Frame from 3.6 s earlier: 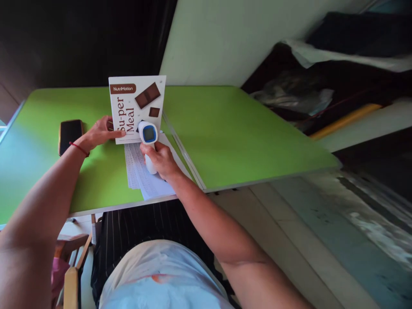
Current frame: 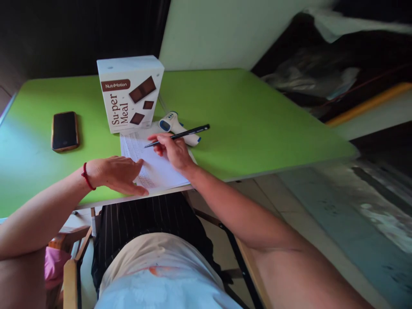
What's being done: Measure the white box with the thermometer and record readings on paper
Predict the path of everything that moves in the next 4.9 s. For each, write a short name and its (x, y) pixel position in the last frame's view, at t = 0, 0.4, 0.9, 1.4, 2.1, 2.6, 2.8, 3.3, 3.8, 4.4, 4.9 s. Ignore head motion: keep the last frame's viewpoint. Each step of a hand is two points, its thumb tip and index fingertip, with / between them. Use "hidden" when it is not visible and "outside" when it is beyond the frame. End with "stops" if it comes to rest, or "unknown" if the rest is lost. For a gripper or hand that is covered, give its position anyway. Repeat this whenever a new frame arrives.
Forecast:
black pen: (178, 136) (175, 142) (173, 145) (174, 145) (174, 145) (174, 146) (174, 145) (174, 145) (175, 145) (164, 153) (169, 166)
left hand: (143, 191)/(137, 167) (139, 169)/(139, 171) (133, 184)/(139, 170) (133, 184)/(139, 170) (134, 183)/(138, 171) (135, 182)/(137, 170) (134, 182)/(137, 170) (134, 181)/(137, 170) (134, 181)/(138, 171) (119, 146)/(110, 151) (122, 125)/(114, 106)
right hand: (154, 132)/(150, 143) (148, 150)/(152, 150) (144, 151)/(152, 155) (146, 150)/(154, 154) (144, 149)/(155, 153) (144, 149)/(155, 153) (146, 150)/(155, 153) (148, 150)/(156, 153) (149, 149)/(157, 152) (159, 139)/(150, 142) (168, 136)/(174, 130)

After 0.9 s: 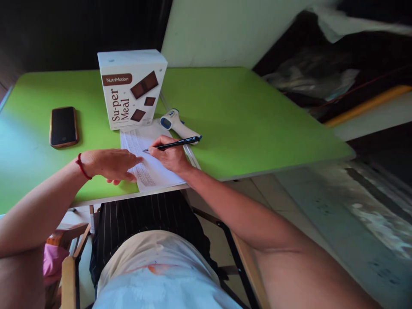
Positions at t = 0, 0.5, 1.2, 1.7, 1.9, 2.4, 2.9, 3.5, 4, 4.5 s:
white and blue infrared thermometer: (178, 125) (178, 125) (178, 125) (178, 125) (178, 125) (178, 125) (178, 125) (178, 125) (173, 122) (157, 123)
black pen: (174, 143) (175, 143) (175, 143) (175, 144) (175, 143) (175, 143) (177, 143) (164, 151) (170, 164) (170, 164)
left hand: (133, 181)/(138, 168) (133, 181)/(138, 168) (134, 181)/(138, 169) (134, 180)/(137, 168) (134, 180)/(137, 168) (134, 179)/(137, 168) (133, 179)/(138, 168) (119, 144)/(110, 148) (122, 122)/(114, 102) (121, 113)/(119, 111)
right hand: (144, 149)/(152, 153) (146, 148)/(154, 152) (144, 147)/(155, 151) (144, 147)/(155, 151) (146, 148)/(155, 151) (148, 147)/(156, 151) (149, 147)/(157, 150) (160, 137)/(150, 140) (168, 134)/(175, 128) (148, 124)/(149, 133)

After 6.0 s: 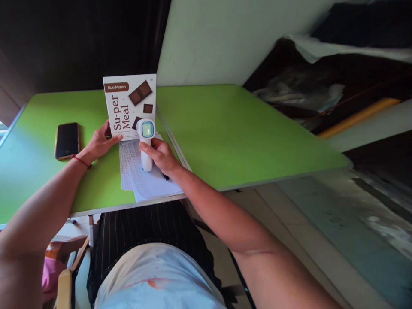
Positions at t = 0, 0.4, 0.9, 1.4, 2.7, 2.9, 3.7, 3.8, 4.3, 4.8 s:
white and blue infrared thermometer: (146, 142) (146, 142) (146, 142) (165, 131) (175, 144) stops
black pen: (165, 175) (165, 175) (165, 175) (165, 175) (177, 154) (172, 157) stops
left hand: (125, 137)/(120, 126) (125, 138)/(120, 127) (124, 139)/(119, 126) (123, 141)/(114, 117) (136, 165)/(110, 132) stops
right hand: (135, 143)/(142, 150) (136, 144)/(141, 150) (135, 144)/(141, 149) (157, 142)/(161, 139) (158, 148)/(154, 151) (153, 150)/(148, 156) (146, 164)/(149, 164) stops

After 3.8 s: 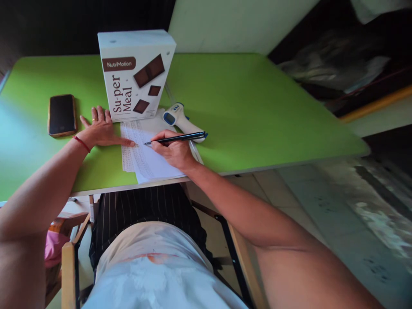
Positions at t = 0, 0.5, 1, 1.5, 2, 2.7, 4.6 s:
white Super Meal box: (136, 77) (136, 77) (136, 77) (136, 77) (136, 77) (136, 77) (128, 76)
black pen: (176, 138) (177, 137) (176, 137) (177, 137) (178, 137) (180, 136) (157, 150)
left hand: (134, 146)/(113, 107) (137, 145)/(109, 107) (136, 144)/(110, 107) (136, 145)/(109, 106) (135, 144)/(109, 106) (136, 145)/(109, 106) (116, 102)/(114, 94)

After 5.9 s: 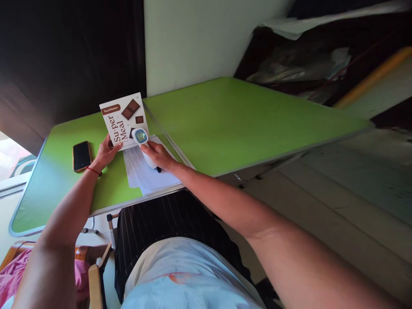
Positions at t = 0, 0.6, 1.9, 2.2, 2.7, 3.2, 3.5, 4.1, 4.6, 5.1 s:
white and blue infrared thermometer: (144, 144) (144, 144) (144, 146) (144, 145) (144, 145) (147, 144) (171, 139) (179, 141) stops
black pen: (158, 169) (158, 169) (158, 169) (158, 169) (158, 169) (158, 169) (158, 169) (158, 159) (167, 148) (163, 156)
left hand: (123, 144)/(119, 138) (124, 144)/(119, 139) (126, 145)/(121, 137) (126, 144)/(121, 137) (126, 145)/(120, 138) (126, 146)/(121, 137) (128, 147)/(122, 135) (127, 150)/(119, 134) (138, 167)/(118, 142) (141, 168)/(119, 143)
right hand: (138, 145)/(142, 152) (139, 145)/(143, 153) (138, 146)/(144, 154) (139, 145)/(146, 154) (137, 146)/(145, 154) (143, 144)/(149, 153) (166, 146)/(172, 142) (163, 150)/(155, 154) (151, 151)/(155, 153) (148, 164)/(156, 165)

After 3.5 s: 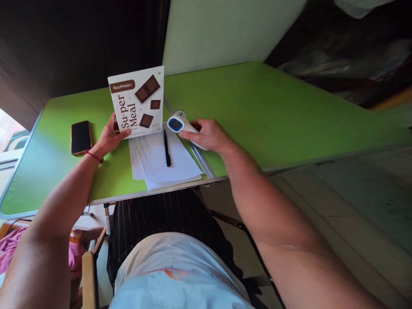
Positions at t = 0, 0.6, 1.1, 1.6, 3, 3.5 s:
white and blue infrared thermometer: (183, 127) (194, 130) stops
black pen: (167, 149) (166, 149) (188, 137) (181, 146) stops
left hand: (133, 131)/(126, 116) (130, 135)/(123, 115) (141, 155)/(121, 125) stops
right hand: (175, 135)/(182, 130) (170, 139)/(161, 142) (160, 139)/(163, 142) (154, 153)/(163, 155) stops

